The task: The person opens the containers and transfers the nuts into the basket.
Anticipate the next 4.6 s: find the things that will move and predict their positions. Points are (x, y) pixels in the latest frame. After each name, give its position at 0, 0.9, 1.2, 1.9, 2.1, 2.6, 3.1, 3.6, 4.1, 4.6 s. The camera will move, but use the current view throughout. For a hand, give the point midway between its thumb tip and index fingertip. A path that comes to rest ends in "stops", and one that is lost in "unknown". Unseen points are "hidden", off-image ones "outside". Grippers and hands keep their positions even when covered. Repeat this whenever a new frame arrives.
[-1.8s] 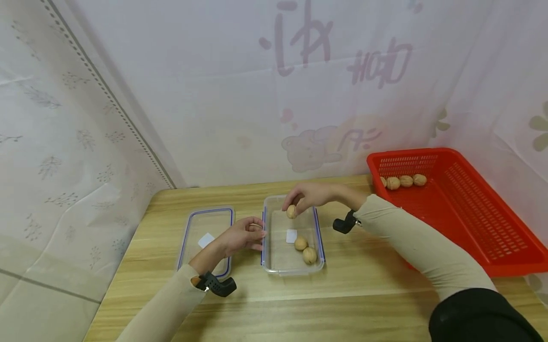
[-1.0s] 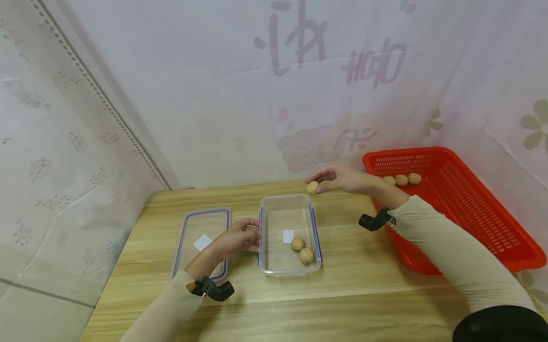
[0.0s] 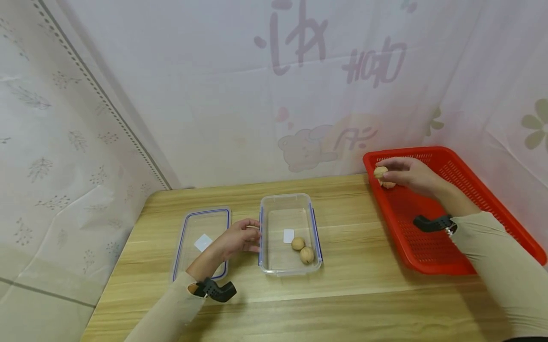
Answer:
tan walnut: (380, 173) (387, 191) stops
right hand: (374, 172) (379, 189) (378, 193) (377, 194) (377, 193) (377, 193) (381, 181) (382, 168) (368, 169) (345, 177)

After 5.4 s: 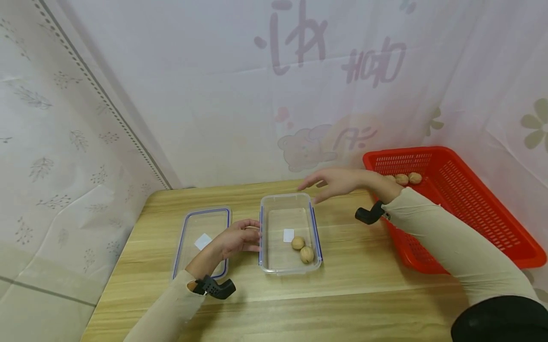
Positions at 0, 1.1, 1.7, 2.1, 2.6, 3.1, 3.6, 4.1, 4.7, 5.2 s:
tan walnut: (298, 243) (298, 243) (298, 243) (298, 243) (297, 243) (293, 241) (287, 234) (289, 219) (296, 202) (318, 186)
right hand: (298, 197) (278, 224) (290, 238) (291, 244) (291, 247) (288, 246) (281, 239) (279, 221) (286, 205) (310, 187)

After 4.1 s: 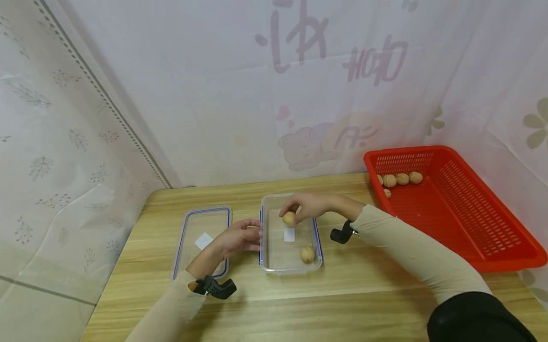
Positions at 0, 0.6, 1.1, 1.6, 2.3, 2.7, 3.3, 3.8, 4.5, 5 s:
tan walnut: (289, 219) (297, 202) (319, 185) (355, 172) (391, 176) (398, 181) (399, 190) stops
right hand: (280, 221) (287, 204) (310, 187) (347, 173) (384, 174) (390, 179) (389, 190) (388, 190) (385, 190) (388, 185)

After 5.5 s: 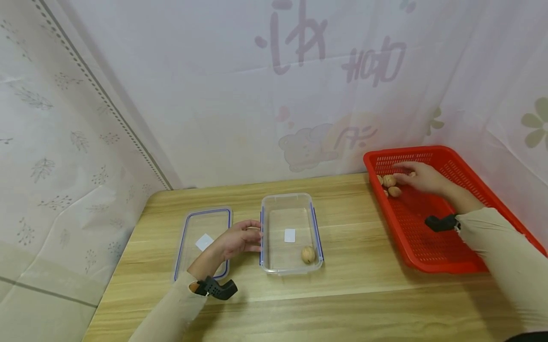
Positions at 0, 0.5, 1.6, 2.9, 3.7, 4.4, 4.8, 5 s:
right hand: (388, 171) (383, 169) (348, 176) (292, 203) (275, 226) (292, 249) (300, 253) (302, 255)

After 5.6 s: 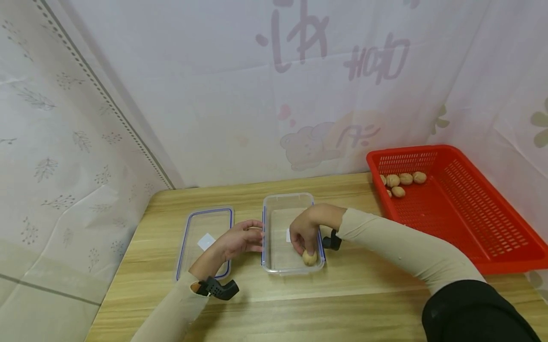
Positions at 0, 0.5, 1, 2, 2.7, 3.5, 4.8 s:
tan walnut: (309, 256) (305, 255) (293, 243) (307, 209) (349, 178) (397, 169) (414, 190)
right hand: (303, 257) (298, 254) (286, 245) (299, 212) (343, 179) (393, 169) (410, 188)

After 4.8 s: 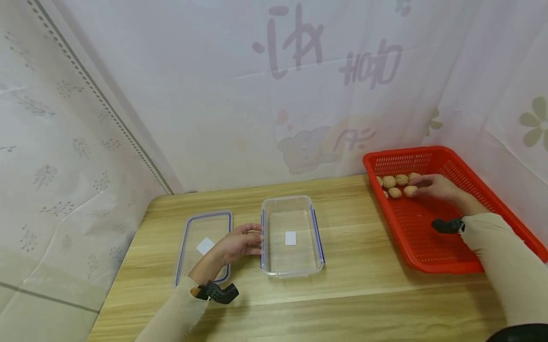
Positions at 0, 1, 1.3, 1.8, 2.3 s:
right hand: (406, 189) (404, 189) (406, 189) (409, 186) (410, 167)

